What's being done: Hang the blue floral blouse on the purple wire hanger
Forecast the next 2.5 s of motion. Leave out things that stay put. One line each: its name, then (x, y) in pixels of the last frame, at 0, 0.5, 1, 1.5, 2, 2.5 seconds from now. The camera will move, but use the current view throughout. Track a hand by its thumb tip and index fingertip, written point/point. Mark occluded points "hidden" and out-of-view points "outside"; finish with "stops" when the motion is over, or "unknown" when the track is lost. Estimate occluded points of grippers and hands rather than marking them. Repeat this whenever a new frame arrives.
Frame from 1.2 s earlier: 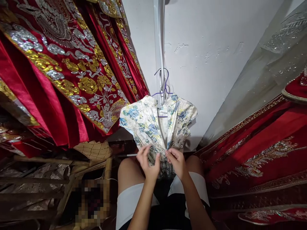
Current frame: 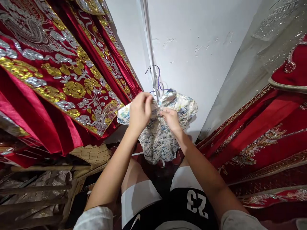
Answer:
blue floral blouse: (159, 127) (164, 125) (172, 132) (166, 161) (161, 143) (158, 136)
left hand: (147, 97)/(150, 98) (137, 138)/(139, 138) (150, 140)/(150, 146) (163, 143)/(165, 139) (145, 150)/(144, 153) (134, 120)/(133, 124)
right hand: (159, 112)/(163, 117) (169, 141)/(172, 147) (176, 142)/(180, 148) (163, 149)/(159, 148) (165, 112)/(160, 108) (179, 116)/(175, 115)

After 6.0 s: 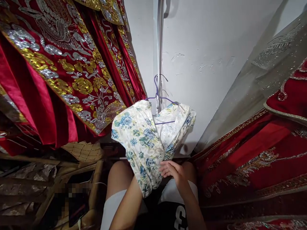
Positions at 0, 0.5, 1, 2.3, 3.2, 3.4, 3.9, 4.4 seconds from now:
blue floral blouse: hidden (147, 140) (147, 140) (153, 129) (161, 131) (160, 129) (156, 134) (153, 132)
right hand: (167, 162)/(159, 165) (152, 154)/(153, 162) (163, 153)/(166, 162) (161, 140)/(158, 149) (165, 114)/(164, 122) (165, 118)/(165, 125) (163, 120)/(163, 127) (166, 134)/(166, 138)

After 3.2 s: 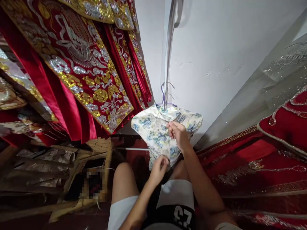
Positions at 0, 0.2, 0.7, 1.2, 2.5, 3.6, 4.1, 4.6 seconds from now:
blue floral blouse: (164, 133) (164, 133) (160, 137) (157, 134) (163, 157) (158, 139) (165, 134) (162, 139)
left hand: (167, 160)/(167, 163) (164, 136)/(164, 130) (166, 123)/(167, 123) (138, 113)/(139, 114) (164, 151)/(168, 142) (140, 122)/(144, 119) (138, 107)/(138, 108) (137, 114)/(139, 113)
right hand: (169, 121)/(167, 127) (168, 125)/(168, 129) (166, 126)/(167, 132) (169, 136)/(168, 140) (160, 148)/(159, 154) (180, 130)/(173, 127) (192, 123)/(194, 126) unknown

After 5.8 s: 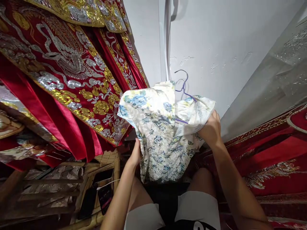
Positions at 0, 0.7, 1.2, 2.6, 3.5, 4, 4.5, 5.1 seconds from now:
blue floral blouse: (163, 131) (157, 140) (160, 142) (170, 128) (175, 126) (175, 132) (177, 156) (171, 155)
purple wire hanger: (184, 99) (174, 110) stops
left hand: (140, 136)/(148, 135) (156, 162)/(154, 155) (158, 166)/(156, 160) (176, 156)/(179, 156) (161, 119)/(162, 120) (142, 140)/(144, 134) (181, 151)/(183, 154) (157, 168)/(157, 168)
right hand: (195, 121)/(198, 112) (174, 151)/(173, 151) (171, 153)/(174, 162) (176, 122)/(176, 129) (174, 130)/(179, 137) (180, 154)/(182, 163) (182, 144)/(171, 149) (179, 129)/(178, 126)

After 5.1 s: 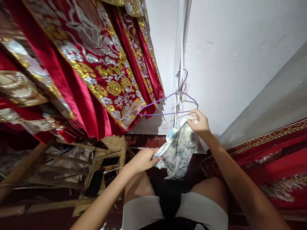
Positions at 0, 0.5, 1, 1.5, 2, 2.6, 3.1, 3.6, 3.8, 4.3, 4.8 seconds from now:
blue floral blouse: (178, 148) (170, 145) (174, 141) (185, 135) (181, 135) (166, 155) (168, 144) (169, 134) (168, 135) (166, 131) (163, 131)
purple wire hanger: (175, 100) (175, 100) (175, 100) (175, 100) (175, 100) (154, 106) (164, 103) (176, 99) stops
left hand: (162, 160)/(162, 160) (146, 131)/(146, 133) (161, 108)/(161, 105) (156, 103)/(152, 100) (153, 108)/(153, 108) (167, 111)/(168, 116) unknown
right hand: (189, 122)/(188, 119) (197, 130)/(194, 127) (205, 134)/(197, 120) (218, 118)/(221, 129) (225, 120)/(212, 121) (180, 197)/(172, 152) (177, 174)/(167, 158) (183, 152)/(186, 160) (180, 150)/(178, 163) (182, 148)/(183, 160) (167, 149)/(169, 156)

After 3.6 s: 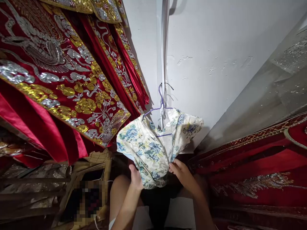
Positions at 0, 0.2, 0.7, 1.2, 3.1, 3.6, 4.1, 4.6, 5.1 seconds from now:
blue floral blouse: (154, 146) (154, 146) (152, 142) (149, 141) (159, 152) (159, 180) (157, 156) (163, 157) (164, 152)
left hand: (148, 162)/(152, 154) (149, 167)/(152, 161) (140, 153)/(139, 149) (131, 157)/(130, 155) (132, 149)/(133, 151) (163, 160)/(166, 159) (142, 168)/(142, 171) (133, 149)/(135, 149) (137, 122)/(143, 119)
right hand: (169, 164)/(172, 171) (165, 162)/(164, 176) (167, 161)/(168, 173) (153, 161)/(156, 167) (162, 163)/(164, 171) (164, 152)/(157, 164) (169, 127)/(167, 118) (184, 141)/(176, 134) (184, 142)/(178, 138)

